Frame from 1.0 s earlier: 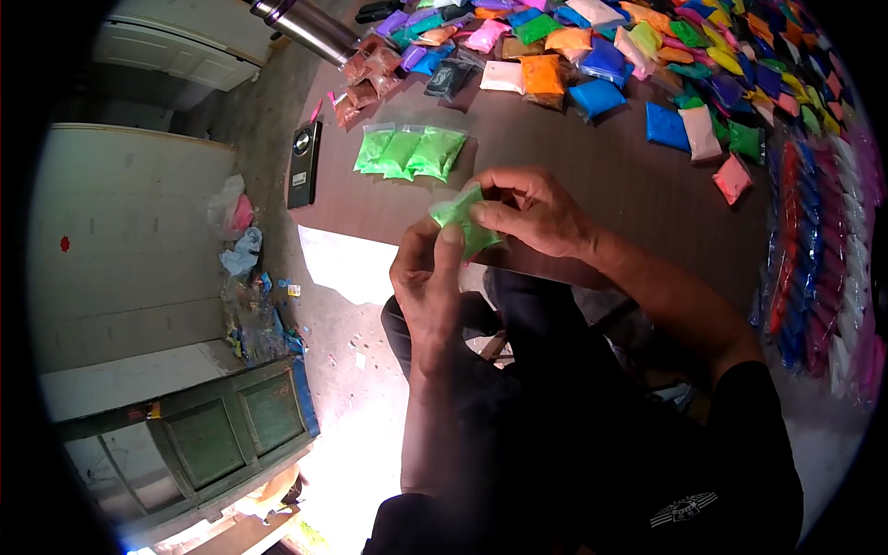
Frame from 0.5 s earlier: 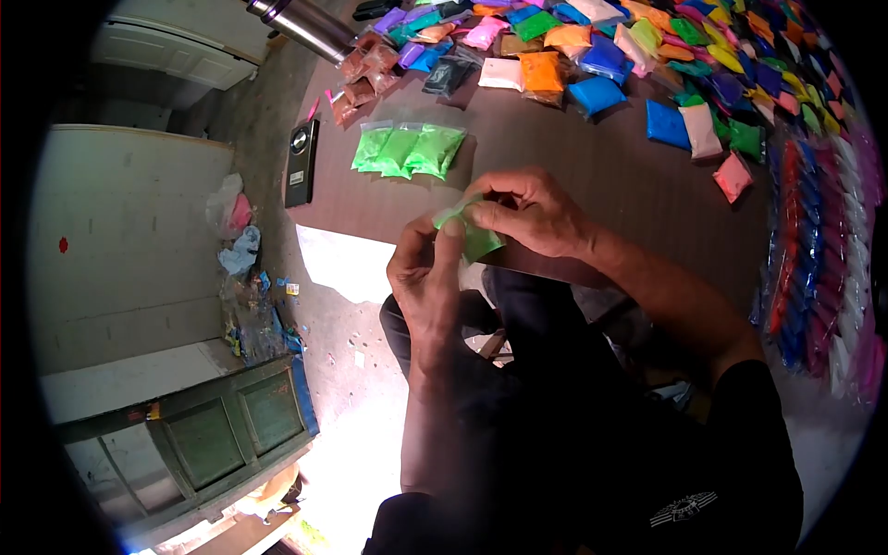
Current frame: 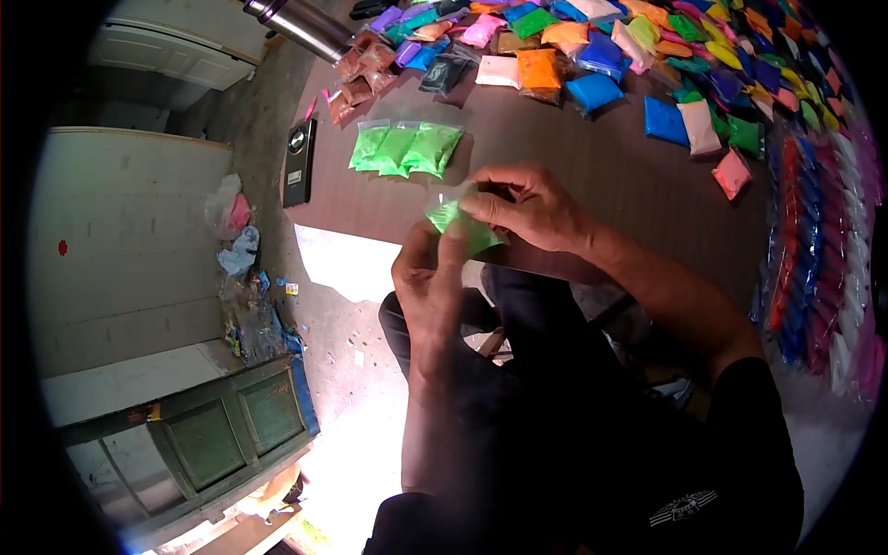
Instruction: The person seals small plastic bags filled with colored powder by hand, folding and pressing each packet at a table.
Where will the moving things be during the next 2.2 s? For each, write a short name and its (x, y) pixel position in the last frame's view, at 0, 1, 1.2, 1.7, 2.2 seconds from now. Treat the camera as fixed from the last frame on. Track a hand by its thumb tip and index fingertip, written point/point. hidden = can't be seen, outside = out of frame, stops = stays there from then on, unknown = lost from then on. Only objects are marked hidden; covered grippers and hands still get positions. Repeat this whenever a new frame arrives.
small bag of green powder: (465, 225) (444, 285) (455, 324) (446, 353) (447, 353)
left hand: (457, 223)/(460, 221) (441, 313)/(452, 306) (451, 344)/(460, 335) (443, 363)/(447, 351) (444, 361)/(447, 354)
right hand: (466, 211)/(465, 209) (450, 282)/(446, 271) (463, 326)/(457, 304) (452, 352)/(448, 338) (451, 347)/(448, 342)

